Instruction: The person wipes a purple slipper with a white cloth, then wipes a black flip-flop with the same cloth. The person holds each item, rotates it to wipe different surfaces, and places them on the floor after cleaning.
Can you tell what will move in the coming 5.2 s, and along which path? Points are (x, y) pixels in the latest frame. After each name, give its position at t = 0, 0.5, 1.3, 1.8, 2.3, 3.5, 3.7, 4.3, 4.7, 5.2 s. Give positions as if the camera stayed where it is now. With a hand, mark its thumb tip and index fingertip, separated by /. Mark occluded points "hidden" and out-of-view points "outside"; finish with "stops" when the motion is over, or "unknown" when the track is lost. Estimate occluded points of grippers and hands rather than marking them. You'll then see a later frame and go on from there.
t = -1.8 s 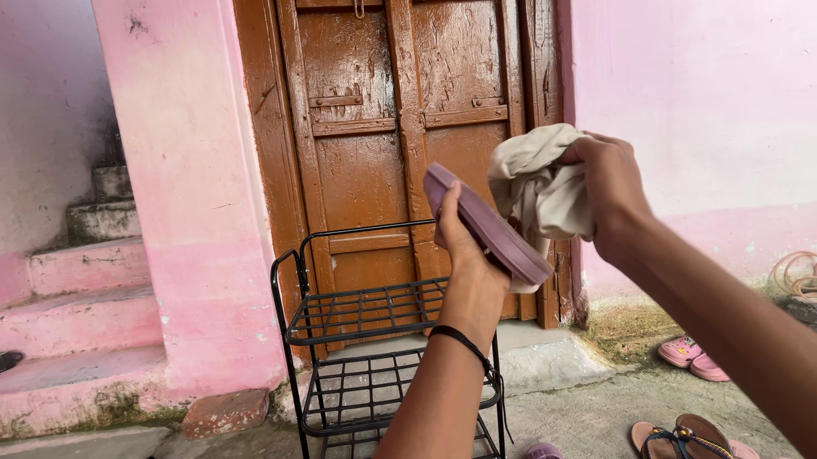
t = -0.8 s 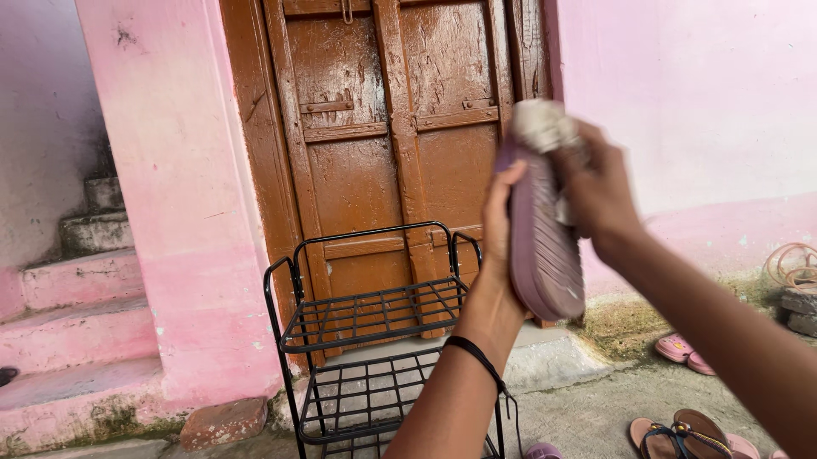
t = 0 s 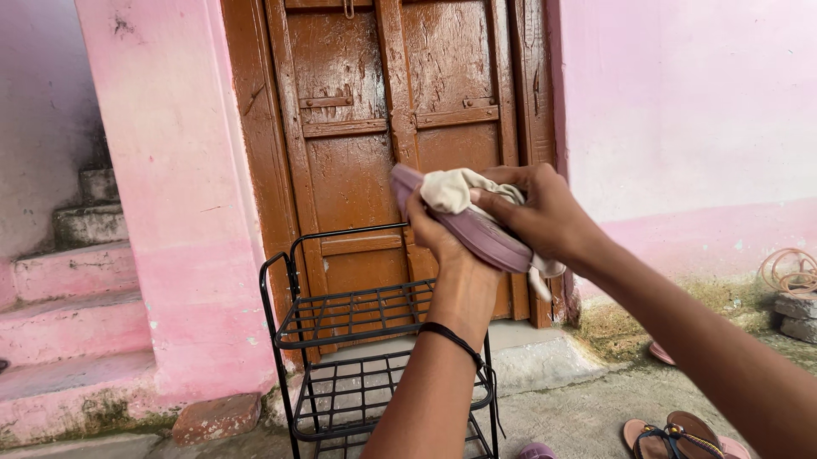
purple slipper: (465, 224) (401, 232) (499, 209) (518, 196) (512, 186) (462, 215) (499, 205) (498, 207) (480, 209) (521, 205)
white cloth: (470, 195) (447, 217) (532, 200) (560, 178) (548, 161) (549, 234) (554, 166) (540, 180) (548, 217) (553, 162)
left hand: (419, 192)/(464, 178) (377, 235)/(423, 219) (493, 180)/(505, 196) (501, 157)/(532, 176) (472, 162)/(511, 175) (447, 204)/(439, 194) (482, 197)/(477, 186) (481, 193)/(489, 185) (468, 201)/(454, 186) (500, 198)/(497, 181)
right hand: (475, 195)/(469, 187) (454, 240)/(433, 229) (536, 201)/(527, 193) (555, 176)/(547, 163) (552, 166)/(537, 149) (526, 204)/(499, 195) (560, 154)/(549, 133) (544, 182)/(528, 151) (537, 196)/(517, 175) (555, 161)/(545, 136)

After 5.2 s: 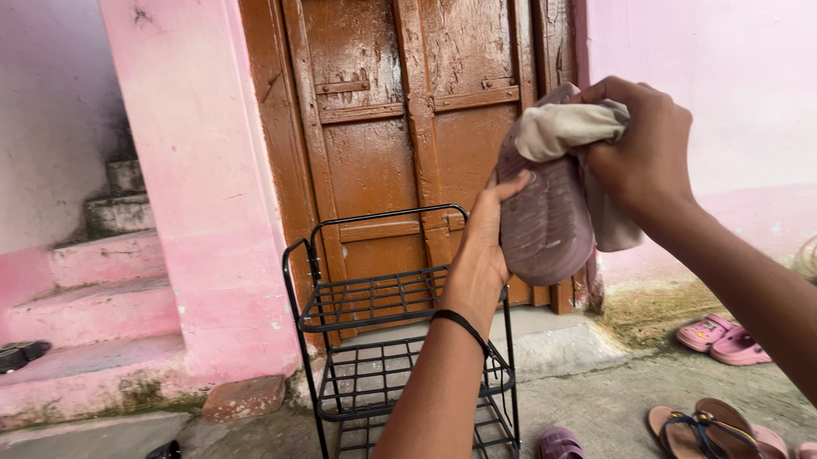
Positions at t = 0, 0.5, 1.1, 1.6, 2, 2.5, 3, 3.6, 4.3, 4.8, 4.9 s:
purple slipper: (546, 189) (503, 197) (553, 193) (536, 202) (503, 200) (493, 204) (479, 187) (514, 180) (538, 195) (485, 187) (484, 189)
white cloth: (582, 143) (593, 212) (591, 166) (597, 198) (588, 203) (578, 225) (559, 236) (556, 204) (586, 220) (528, 195) (511, 191)
left hand: (525, 181)/(521, 164) (490, 185)/(503, 177) (528, 182)/(554, 178) (515, 187)/(537, 183) (482, 198)/(471, 191) (448, 209)/(501, 192) (488, 174)/(533, 176) (494, 159)/(538, 158) (516, 175)/(555, 175) (466, 177)/(509, 156) (460, 174)/(500, 158)
right hand: (584, 142)/(574, 115) (576, 196)/(543, 175) (596, 166)/(574, 138) (579, 172)/(563, 157) (569, 176)/(549, 168) (548, 223)/(536, 185) (550, 217)/(512, 194) (553, 181)/(543, 156) (562, 180)/(558, 153) (533, 174)/(513, 194) (517, 177)/(507, 191)

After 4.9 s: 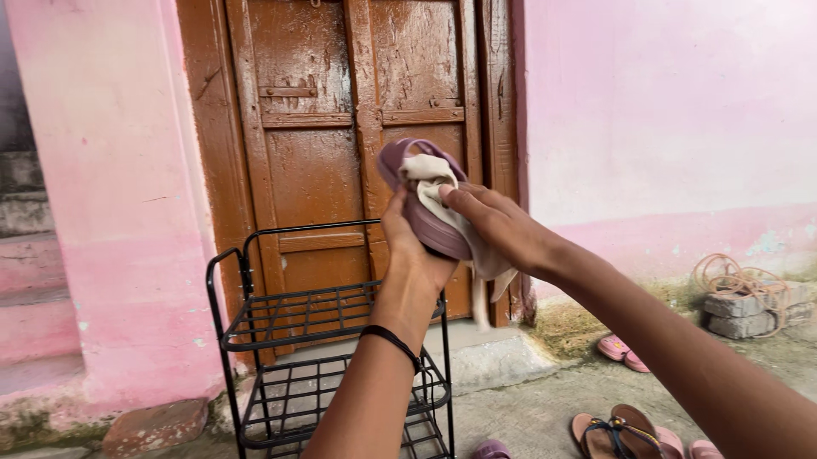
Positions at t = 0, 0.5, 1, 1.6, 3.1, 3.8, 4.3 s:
purple slipper: (424, 204) (399, 197) (384, 193) (143, 215) outside outside outside
white cloth: (449, 207) (445, 236) (415, 225) (193, 277) outside outside outside
left hand: (399, 187)/(440, 174) (384, 189)/(421, 173) (365, 182)/(405, 170) (121, 225)/(169, 207) outside outside outside
right hand: (455, 193)/(447, 207) (435, 207)/(426, 209) (400, 193)/(385, 181) (162, 244)/(157, 226) outside outside outside

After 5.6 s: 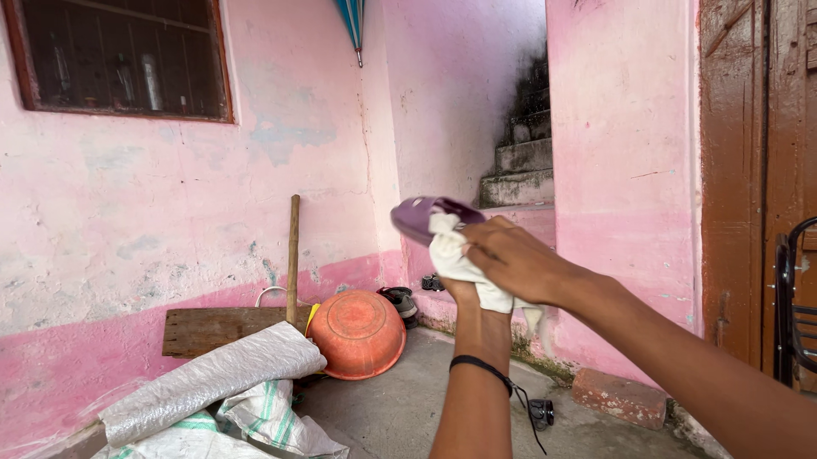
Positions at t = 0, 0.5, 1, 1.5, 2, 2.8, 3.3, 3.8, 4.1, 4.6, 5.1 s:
purple slipper: (437, 224) (480, 210) (517, 206) (504, 211) (584, 214) (566, 199) (558, 196) (552, 190) (614, 206) (541, 202) (570, 173)
white cloth: (472, 265) (520, 254) (540, 241) (552, 276) (597, 235) (576, 232) (570, 245) (566, 251) (641, 235) (583, 256) (646, 221)
left hand: (452, 238)/(477, 218) (483, 230)/(514, 205) (514, 233)/(551, 215) (493, 230)/(520, 211) (559, 209)/(594, 201) (545, 203)/(574, 187) (545, 220)/(565, 207) (531, 207)/(558, 187) (585, 209)/(619, 193) (546, 200)/(544, 188) (602, 172)/(558, 203)
right hand: (467, 248)/(466, 246) (508, 227)/(506, 232) (538, 225)/(538, 247) (555, 244)/(539, 236) (600, 212)/(588, 200) (586, 205)/(572, 193) (586, 227)/(568, 227) (586, 232)/(570, 203) (640, 220)/(623, 199) (602, 240)/(580, 234) (659, 184)/(630, 192)

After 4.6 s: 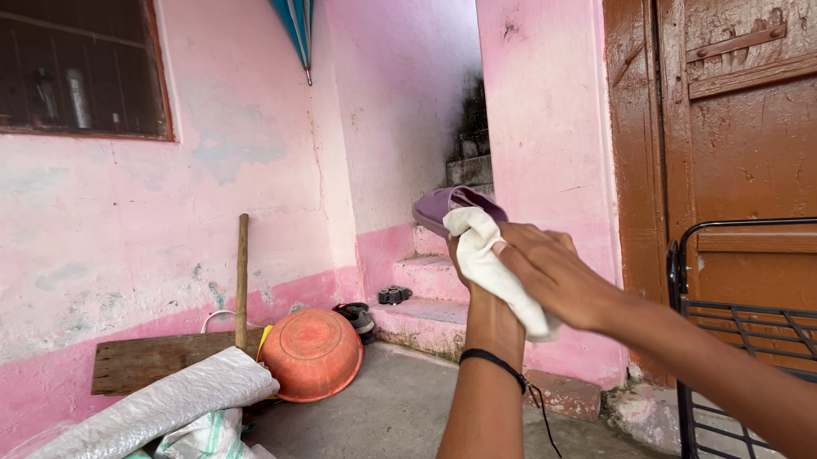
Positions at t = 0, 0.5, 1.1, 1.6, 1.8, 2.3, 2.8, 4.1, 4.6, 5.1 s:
purple slipper: (460, 217) (483, 190) (481, 214) (474, 213) (466, 206) (580, 204) (548, 217) (567, 222) (571, 229) (579, 221)
white cloth: (493, 265) (547, 231) (571, 208) (574, 210) (572, 212) (621, 109) (572, 153) (616, 178) (633, 201) (643, 225)
left hand: (462, 215)/(463, 204) (505, 191)/(478, 217) (538, 206)/(543, 198) (538, 212)/(517, 208) (539, 208)/(506, 201) (597, 239)/(558, 206) (563, 233)/(530, 213) (573, 260)/(532, 218) (577, 270)/(542, 225) (583, 260)/(549, 220)
right hand: (505, 251)/(493, 245) (553, 199)/(536, 206) (613, 173)/(595, 189) (608, 198)/(601, 210) (592, 207)/(619, 205) (628, 130)/(628, 106) (585, 172)/(585, 148) (617, 155)/(606, 134) (644, 180)/(624, 151) (642, 185)/(636, 160)

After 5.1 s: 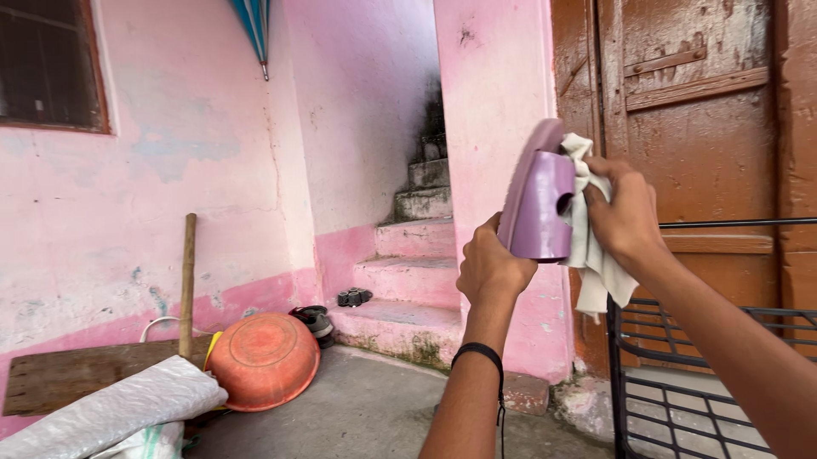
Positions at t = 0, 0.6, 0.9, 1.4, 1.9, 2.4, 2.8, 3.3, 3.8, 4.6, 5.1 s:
purple slipper: (534, 219) (533, 227) (542, 225) (538, 242) (544, 245) (548, 256) (558, 239) (551, 250) (582, 250) (729, 241) outside
white cloth: (592, 223) (585, 214) (595, 219) (566, 176) (614, 206) (650, 227) (621, 179) (634, 198) (656, 200) (803, 138) outside
left hand: (538, 258)/(505, 219) (540, 267)/(504, 226) (545, 265)/(508, 225) (532, 272)/(507, 235) (520, 266)/(526, 214) (512, 271)/(542, 216) (539, 273)/(533, 237) (528, 256)/(542, 213) (572, 274)/(567, 216) (730, 259)/(697, 212) outside
right hand: (591, 185)/(585, 161) (584, 169)/(574, 149) (590, 183)/(579, 168) (575, 142)/(557, 126) (634, 146)/(604, 150) (628, 179)/(606, 190) (665, 134)/(655, 141) (654, 161)/(643, 163) (648, 171)/(628, 178) outside/(810, 71) outside

